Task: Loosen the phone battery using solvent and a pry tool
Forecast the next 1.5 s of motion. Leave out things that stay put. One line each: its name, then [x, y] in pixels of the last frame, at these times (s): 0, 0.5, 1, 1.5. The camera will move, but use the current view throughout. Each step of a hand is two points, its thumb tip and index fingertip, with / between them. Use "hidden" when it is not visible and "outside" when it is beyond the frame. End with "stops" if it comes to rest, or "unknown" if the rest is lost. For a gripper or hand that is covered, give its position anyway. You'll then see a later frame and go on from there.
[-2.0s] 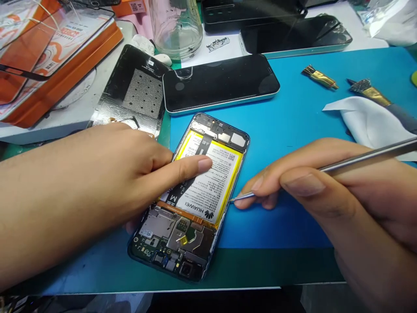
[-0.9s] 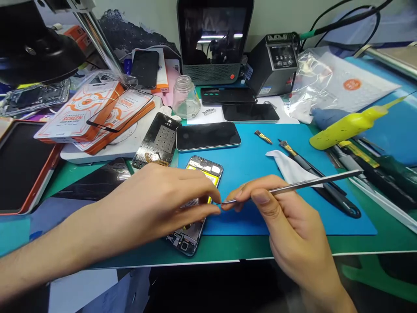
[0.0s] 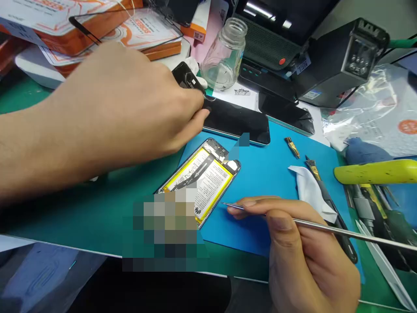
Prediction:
opened Huawei phone with exposed battery: [194, 187] [194, 187] [194, 187] [189, 202]
long metal tweezers: [323, 228] [281, 218] [284, 218] [285, 214]

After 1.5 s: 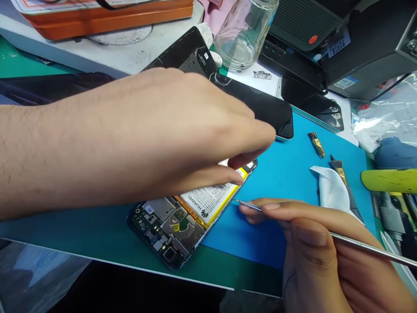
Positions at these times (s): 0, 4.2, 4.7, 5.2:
opened Huawei phone with exposed battery: [194, 202] [197, 188] stops
long metal tweezers: [329, 234] [311, 215] outside hidden
left hand: [234, 173]/[227, 162] [201, 178]/[202, 137] unknown
right hand: [295, 208]/[269, 215] [336, 209]/[297, 184] [385, 235]/[391, 247] [347, 233]/[314, 250]

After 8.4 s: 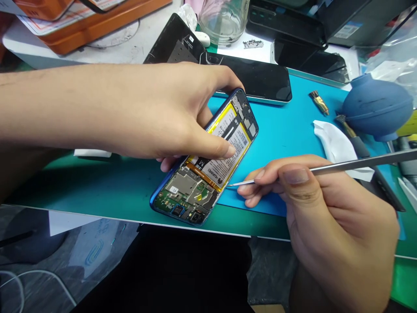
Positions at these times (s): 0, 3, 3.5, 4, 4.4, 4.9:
long metal tweezers: [326, 169] [336, 172] [327, 184] [339, 204] [325, 224] [312, 230]
right hand: [282, 158]/[261, 185] [280, 166]/[258, 193] [276, 174]/[258, 194] [240, 197]/[240, 188] [261, 204]/[250, 207] [229, 204]/[230, 178]

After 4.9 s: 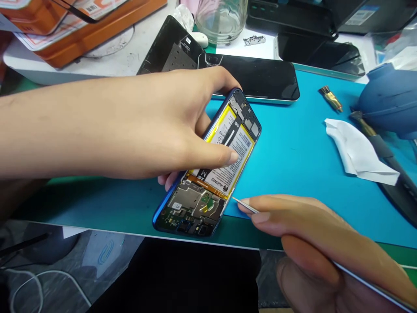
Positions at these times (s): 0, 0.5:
left hand: [236, 154]/[234, 98] [238, 154]/[241, 108]
right hand: [231, 226]/[233, 190] [277, 237]/[251, 229]

